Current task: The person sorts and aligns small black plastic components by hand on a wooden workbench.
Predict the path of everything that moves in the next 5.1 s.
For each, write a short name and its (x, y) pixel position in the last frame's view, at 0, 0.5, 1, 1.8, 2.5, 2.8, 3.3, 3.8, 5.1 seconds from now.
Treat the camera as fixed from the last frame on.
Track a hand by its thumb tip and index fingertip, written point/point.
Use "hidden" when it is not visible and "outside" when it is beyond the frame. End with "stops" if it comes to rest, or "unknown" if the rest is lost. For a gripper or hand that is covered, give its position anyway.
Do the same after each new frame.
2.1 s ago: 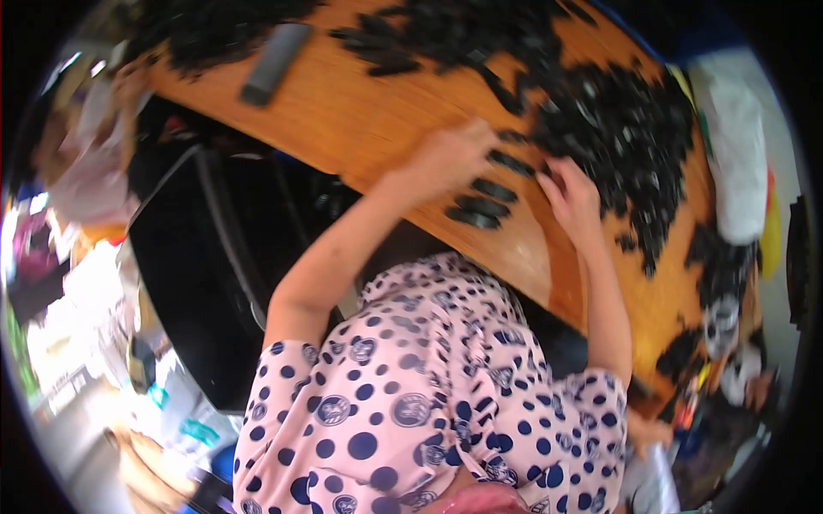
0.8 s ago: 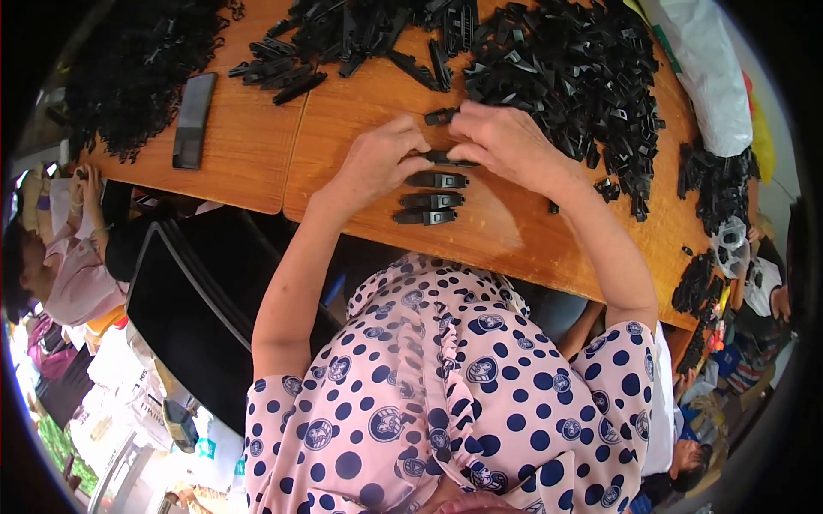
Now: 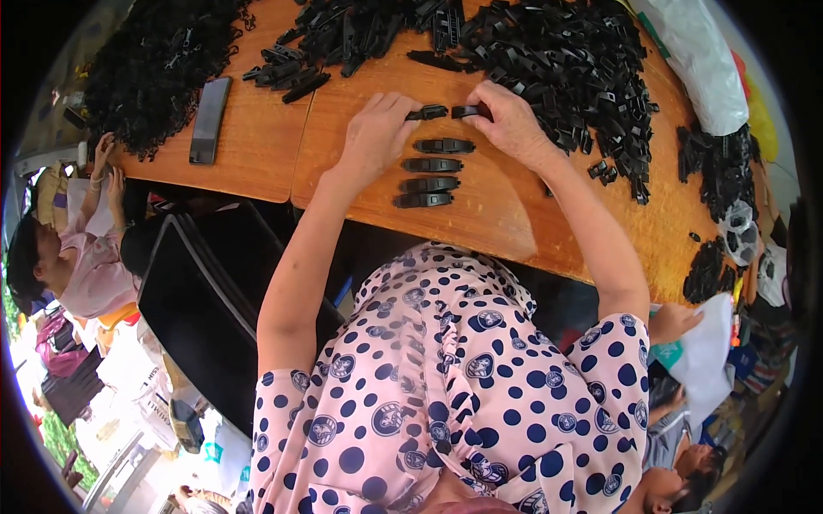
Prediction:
black plastic clip: (423, 113) (416, 118) (418, 118) (425, 130) (425, 130) (425, 130) (425, 130) (425, 130) hidden
small black plastic cap: (469, 112) (452, 116) hidden hidden hidden hidden hidden hidden hidden
black plastic clip: (436, 60) (436, 60) (436, 60) (430, 82) (421, 100) (421, 102) (417, 107) (414, 98) hidden
small black plastic cap: hidden hidden hidden (481, 107) (455, 111) (470, 107) (444, 108) hidden hidden
left hand: (416, 128)/(416, 106) (406, 128)/(405, 116) (409, 130)/(408, 118) (412, 100)/(413, 92) (408, 113)/(402, 102) (409, 111)/(405, 97) (407, 114)/(404, 102) (406, 108)/(404, 95) (286, 129)/(276, 112)
right hand: (467, 120)/(472, 105) (459, 123)/(459, 105) (434, 126)/(440, 119) (477, 114)/(480, 98) (448, 122)/(477, 95) (468, 118)/(478, 101) (446, 112)/(453, 96) (426, 106)/(435, 92) (457, 152)/(453, 137)

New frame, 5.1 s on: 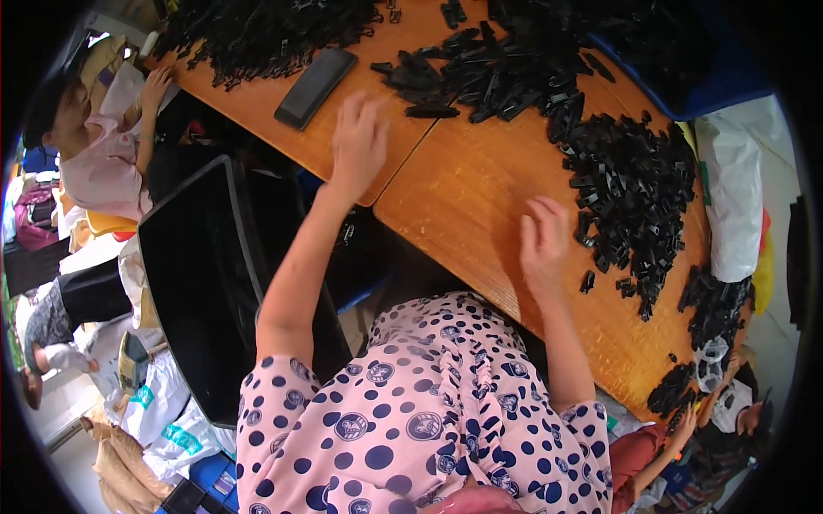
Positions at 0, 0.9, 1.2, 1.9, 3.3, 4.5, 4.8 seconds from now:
small black plastic cap: hidden (570, 267) (588, 277) (561, 251) hidden (541, 213) (538, 194)
left hand: (384, 123)/(385, 102) (377, 62)/(372, 54) (403, 69)/(399, 63) (456, 116)/(445, 115) (473, 129)/(464, 122) (483, 135)/(473, 133) (471, 114)/(469, 107)
right hand: (527, 217)/(531, 204) (562, 273)/(575, 270) (579, 278)/(589, 275) (552, 244)/(553, 234) (562, 214)/(561, 203) (530, 213)/(531, 205) (530, 203)/(533, 197)

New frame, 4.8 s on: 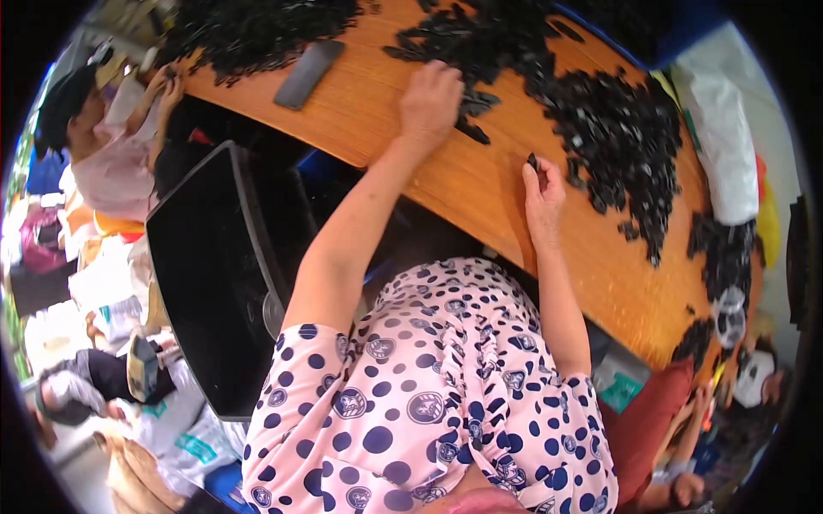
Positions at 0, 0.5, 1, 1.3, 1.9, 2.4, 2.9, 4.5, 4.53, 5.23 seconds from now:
black plastic clip: (472, 131) (497, 179) (511, 183) (506, 179) (507, 181) (508, 182) (512, 188) stops
small black plastic cap: (532, 162) (546, 199) (537, 201) (524, 195) hidden hidden hidden hidden hidden hidden
black plastic clip: hidden hidden hidden hidden hidden hidden (482, 101) (525, 178) stops
small black plastic cap: hidden hidden hidden hidden hidden (584, 169) (566, 205) hidden hidden hidden
black plastic clip: hidden hidden hidden hidden hidden hidden hidden (512, 115) (513, 115) (530, 157)
left hand: (457, 90)/(454, 83) (484, 176)/(486, 161) (494, 190)/(503, 173) (482, 190)/(486, 174) (485, 192)/(487, 182) (486, 185)/(484, 174) (473, 118)/(472, 103) (499, 116)/(501, 104) (498, 113)/(500, 104) (512, 147)/(525, 141)
right hand: (525, 171)/(528, 167) (537, 202)/(546, 198) (529, 207)/(538, 200) (526, 203)/(532, 191) (502, 202)/(514, 197) (581, 193)/(583, 176) (563, 208)/(566, 196) (572, 178)/(581, 174) (572, 178)/(581, 174) (558, 194)/(563, 183)

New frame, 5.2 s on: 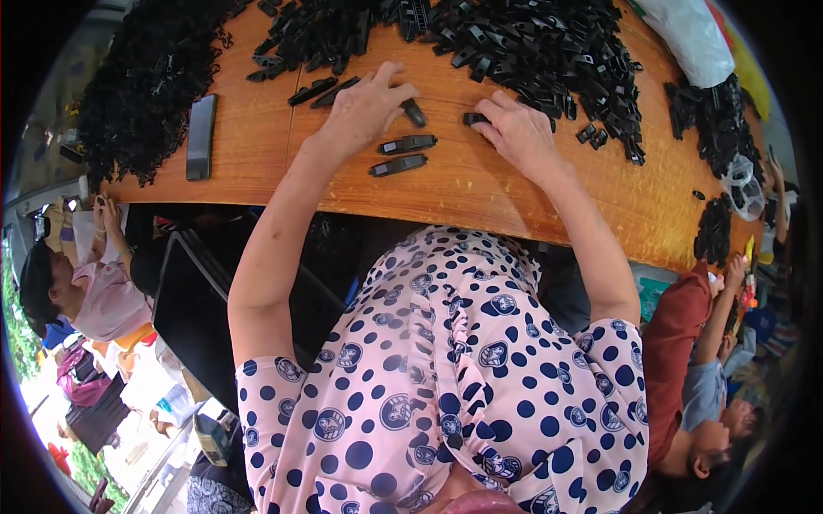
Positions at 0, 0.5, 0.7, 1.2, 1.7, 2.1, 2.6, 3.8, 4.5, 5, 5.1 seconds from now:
small black plastic cap: (475, 120) (451, 112) hidden hidden hidden hidden hidden hidden hidden hidden hidden
black plastic clip: (334, 93) (334, 93) (334, 93) (341, 91) (416, 92) (414, 94) (415, 96) (262, 288) hidden hidden hidden
small black plastic cap: hidden hidden hidden (471, 61) (461, 84) (441, 90) (442, 97) hidden hidden hidden hidden
black plastic clip: (312, 90) (312, 90) (312, 90) (312, 90) (312, 90) (312, 90) (312, 90) (312, 90) (309, 97) (356, 141) (359, 142)
left hand: (397, 104)/(409, 89) (405, 120)/(400, 109) (410, 123)/(406, 113) (341, 99)/(332, 85) (402, 101)/(404, 84) (403, 106)/(400, 96) (406, 107)/(403, 97) (300, 287)/(283, 281) (299, 109)/(288, 102) (351, 167)/(359, 154) (340, 146)/(355, 128)
right hand: (477, 128)/(479, 112) (450, 118)/(452, 105) (437, 124)/(442, 113) (504, 76)/(484, 64) (461, 93)/(463, 78) (444, 97)/(450, 83) (444, 103)/(452, 91) (310, 274)/(278, 256) (496, 93)/(480, 72) (469, 111)/(450, 99) (463, 113)/(448, 103)

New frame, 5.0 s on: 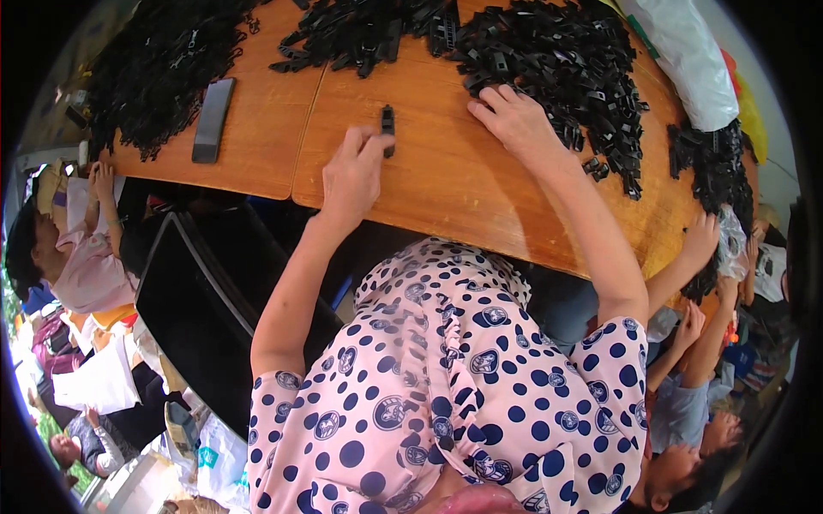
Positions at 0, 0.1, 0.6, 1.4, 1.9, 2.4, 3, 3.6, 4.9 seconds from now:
black plastic clip: (387, 130) (390, 132) (410, 149) (409, 159) (406, 170) (411, 177) (405, 168) stops
small black plastic cap: hidden hidden (491, 108) (487, 132) (435, 173) hidden hidden hidden hidden
small black plastic cap: hidden hidden hidden (459, 136) (459, 136) (459, 136) (468, 141) (476, 146) (450, 139)
black plastic clip: hidden hidden hidden hidden hidden hidden hidden (392, 127) (417, 140)
left hand: (378, 154)/(388, 142) (369, 133)/(388, 117) (391, 157)/(400, 142) (391, 168)/(389, 153) (389, 178)/(389, 167) (393, 189)/(394, 177) (335, 52)/(345, 30) (376, 139)/(378, 136) (409, 153)/(410, 141)
right hand: (493, 118)/(478, 105) (487, 120)/(475, 108) (484, 111)/(491, 93) (484, 141)/(485, 121) (437, 183)/(441, 169) (443, 193)/(453, 182) (457, 152)/(460, 130) (468, 151)/(469, 147) (462, 154)/(460, 139)

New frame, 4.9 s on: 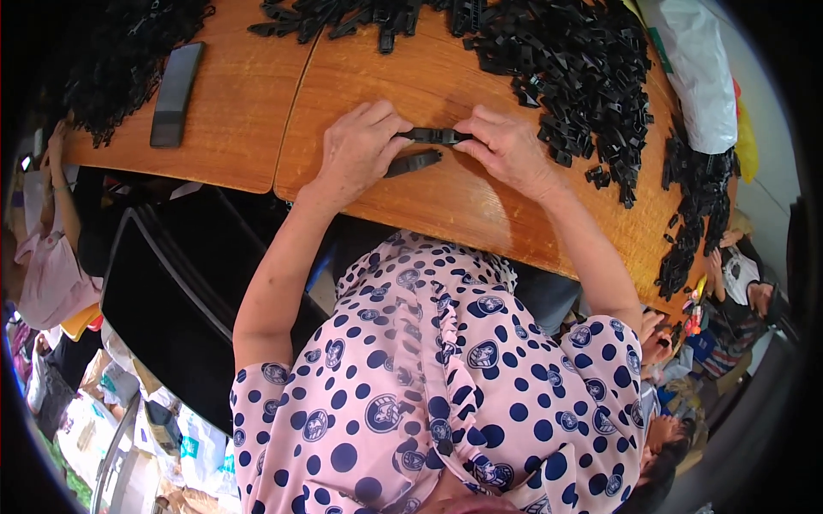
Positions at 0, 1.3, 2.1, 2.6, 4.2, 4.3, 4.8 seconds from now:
black plastic clip: (426, 135) (450, 147) stops
black plastic clip: hidden (401, 89) (453, 85) (447, 118) stops
small black plastic cap: hidden (483, 107) (489, 105) (484, 119) (472, 127) (468, 127) hidden
black plastic clip: hidden (377, 65) (377, 65) (377, 65) (377, 65) (377, 65) (395, 55)
left hand: (403, 138)/(406, 127) (369, 112)/(395, 98) (436, 83)/(454, 74) (422, 122)/(422, 106) (418, 125)/(421, 115) (419, 126)/(423, 115) (403, 92)/(405, 73)
right hand: (461, 144)/(461, 128) (480, 114)/(492, 96) (484, 112)/(492, 99) (482, 127)/(490, 115) (476, 136)/(485, 127) (473, 136)/(482, 126) (500, 92)/(495, 75)

